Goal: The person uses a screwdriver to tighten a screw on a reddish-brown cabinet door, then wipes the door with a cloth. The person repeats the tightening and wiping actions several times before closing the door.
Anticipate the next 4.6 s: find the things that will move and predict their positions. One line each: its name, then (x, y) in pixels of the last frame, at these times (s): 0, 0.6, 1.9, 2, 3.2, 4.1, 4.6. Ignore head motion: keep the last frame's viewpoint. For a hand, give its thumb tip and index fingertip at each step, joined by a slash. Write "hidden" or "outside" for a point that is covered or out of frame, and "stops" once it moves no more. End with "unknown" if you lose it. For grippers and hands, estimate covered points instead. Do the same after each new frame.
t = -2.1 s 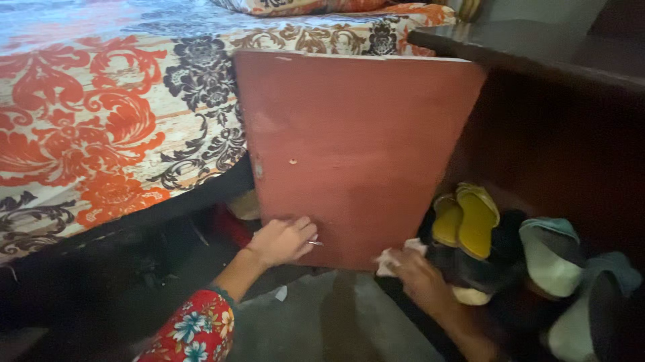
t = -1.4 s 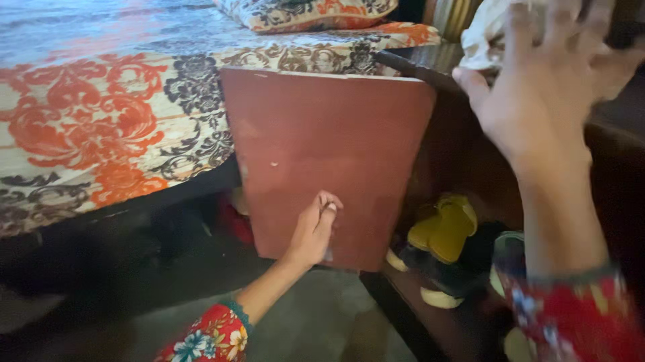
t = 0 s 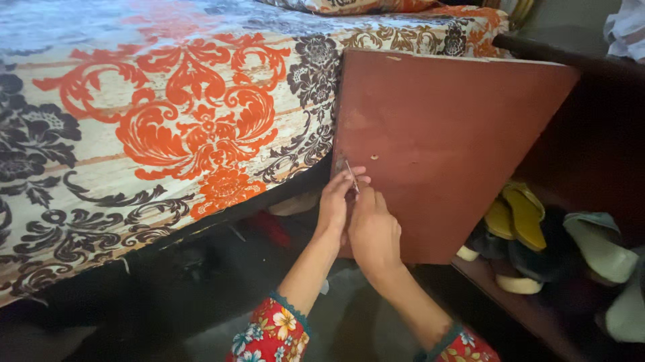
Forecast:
pale pink cloth: (627, 30) (627, 30) (627, 30) (627, 30) (627, 30) (455, 138) (335, 165)
small clear-handled screwdriver: (354, 180) (357, 183) (354, 207) (355, 207) (348, 202) (308, 197) (311, 198)
left hand: (349, 177)/(363, 171) (353, 164)/(359, 172) (354, 191)/(365, 202) (354, 191)/(366, 203) (351, 184)/(356, 199) (329, 197)/(317, 187) (325, 201)/(322, 190)
right hand: (361, 202)/(364, 196) (362, 195)/(373, 200) (353, 219)/(360, 212) (355, 218)/(361, 211) (346, 209)/(340, 217) (463, 146)/(449, 120) (328, 188)/(317, 161)

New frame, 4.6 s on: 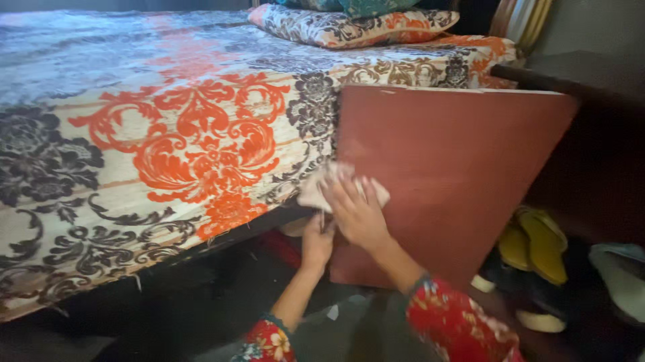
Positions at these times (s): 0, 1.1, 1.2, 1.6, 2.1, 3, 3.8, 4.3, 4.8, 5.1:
pale pink cloth: (341, 189) (421, 223) (423, 190) (359, 293) (447, 205) (496, 140) (345, 93) (525, 97) (374, 241) (414, 127)
small clear-handled screwdriver: (322, 221) (322, 246) (321, 251) (311, 279) (313, 267) (309, 265) (321, 256) (316, 265) (317, 265) (307, 209)
left hand: (336, 224)/(333, 213) (328, 257)/(331, 242) (327, 261)/(335, 247) (318, 246)/(324, 258) (320, 246)/(324, 258) (317, 242)/(320, 244) (326, 247)/(330, 250) (323, 255)/(326, 253) (329, 254)/(322, 251) (324, 205)/(325, 201)
right hand: (336, 211)/(325, 184) (435, 239)/(413, 225) (426, 214)/(411, 193) (359, 306)/(353, 284) (444, 233)/(440, 212) (439, 185)/(473, 148) (357, 120)/(354, 86) (522, 122)/(535, 91) (384, 260)/(364, 242) (422, 158)/(418, 134)

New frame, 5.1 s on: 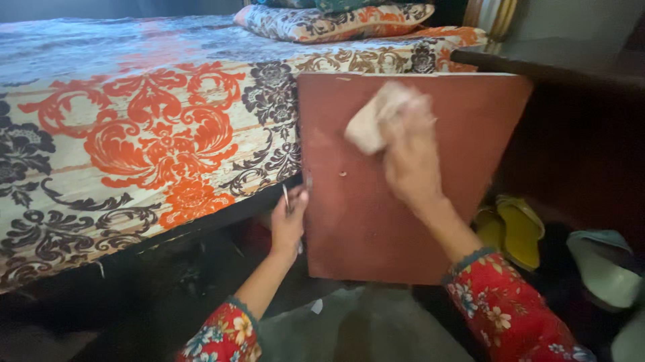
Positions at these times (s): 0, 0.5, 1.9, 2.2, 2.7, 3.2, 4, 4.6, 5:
reddish-brown cabinet door: (395, 179) (394, 181) (399, 184) (401, 185) (413, 186) (410, 177) (396, 207) stops
pale pink cloth: (381, 116) (354, 253) (490, 220) (512, 304) (486, 302) (491, 204) outside outside outside
small clear-handled screwdriver: (288, 203) (291, 206) (317, 212) (309, 209) (402, 241) (399, 236) (437, 308) (398, 330) (397, 352)
left hand: (304, 199)/(306, 195) (307, 193)/(306, 195) (295, 202)/(294, 205) (296, 203)/(282, 203) (342, 233)/(337, 219) (338, 235)/(333, 223) (379, 302)/(375, 300) (367, 342)/(364, 344) outside
right hand: (393, 147)/(386, 123) (375, 273)/(350, 256) (500, 199)/(487, 208) (517, 269)/(507, 268) (474, 284)/(476, 287) (472, 184)/(471, 181) outside/(434, 358) outside outside

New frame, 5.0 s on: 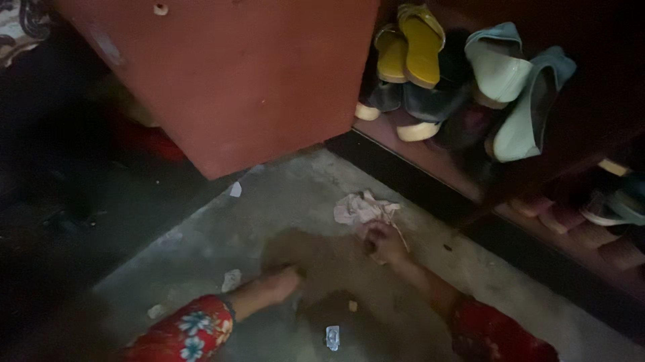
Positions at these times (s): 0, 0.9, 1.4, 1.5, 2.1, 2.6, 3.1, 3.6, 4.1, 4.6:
pale pink cloth: (367, 213) (365, 230) (338, 159) (327, 149) (349, 129) (346, 121) (334, 132) (315, 141) (305, 185) (317, 240)
small clear-handled screwdriver: (290, 213) (296, 268) stops
dark brown round knob: (370, 244) hidden hidden hidden hidden hidden hidden (321, 144) (321, 169) (338, 218)
left hand: (303, 284)/(301, 283) (388, 285)/(387, 279) (311, 149)/(299, 130) (314, 138)/(303, 110) (321, 126)/(309, 93) (310, 107)/(309, 109) (323, 131)/(326, 130) (306, 118)/(320, 112) (301, 152)/(308, 171) (303, 205)/(300, 209)
right hand: (363, 239)/(363, 233) (359, 225)/(357, 211) (342, 148)/(333, 136) (329, 148)/(317, 135) (346, 115)/(338, 92) (360, 106)/(340, 88) (363, 109)/(349, 82) (333, 116)/(305, 96) (310, 181)/(304, 160) (339, 214)/(336, 206)

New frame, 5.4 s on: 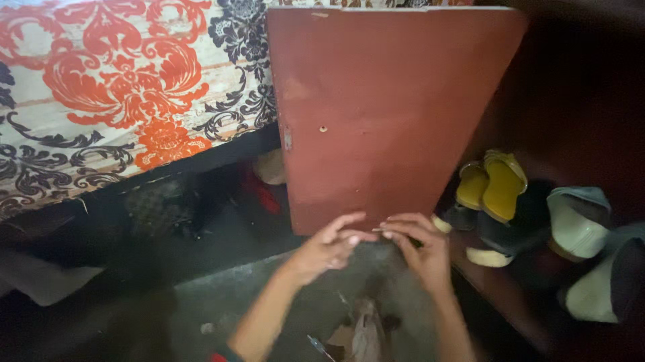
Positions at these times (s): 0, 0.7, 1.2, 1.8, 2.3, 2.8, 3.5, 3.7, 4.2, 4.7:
reddish-brown cabinet door: (379, 125) (377, 127) (384, 140) (385, 141) (385, 138) (387, 137) stops
small metal screw: (379, 230) (325, 152) (336, 156) (331, 162) (334, 152) stops
left hand: (353, 240)/(363, 216) (318, 147)/(281, 118) (324, 166)/(330, 154) (322, 163)/(331, 150) stops
right hand: (390, 235)/(385, 224) (338, 160)/(333, 149) (338, 166)/(345, 163) (330, 163)/(339, 156) (330, 156)/(342, 157) (336, 160)/(347, 157) (334, 157)/(344, 157) (336, 151)/(343, 153) (342, 147)/(350, 153) (337, 154)/(347, 153)

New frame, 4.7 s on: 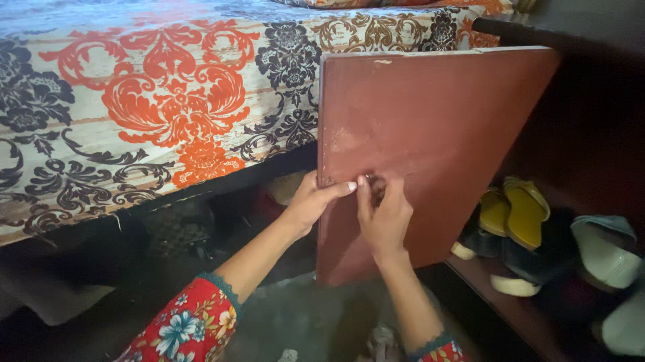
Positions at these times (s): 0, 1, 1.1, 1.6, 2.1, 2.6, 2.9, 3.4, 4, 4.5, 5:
reddish-brown cabinet door: (417, 162) (413, 153) (409, 155) (406, 159) (415, 160) (434, 179) (631, 276) (621, 253) (616, 241) (607, 235) (628, 240)
dark brown round knob: (416, 355) (416, 355) (416, 355) (416, 351) (336, 223) (313, 205) (418, 261) (581, 312) (597, 312) (591, 300) (598, 300)
small metal screw: (369, 177) (574, 294) stops
left hand: (350, 187)/(354, 173) (345, 180)/(344, 164) (345, 181)/(341, 163) (342, 202)/(317, 186) (336, 238)/(333, 216) (328, 224)/(329, 193) (421, 286)/(432, 238) (585, 331)/(561, 275) (584, 326)/(557, 276) (575, 310)/(554, 260) (575, 308)/(557, 258)
right hand: (366, 179)/(375, 178) (367, 216)/(372, 188) (394, 239)/(390, 223) (412, 342)/(407, 330) (350, 244)/(363, 223) (353, 246)/(413, 224) outside/(609, 353) outside outside/(620, 310) (606, 357)/(621, 302) (614, 355)/outside

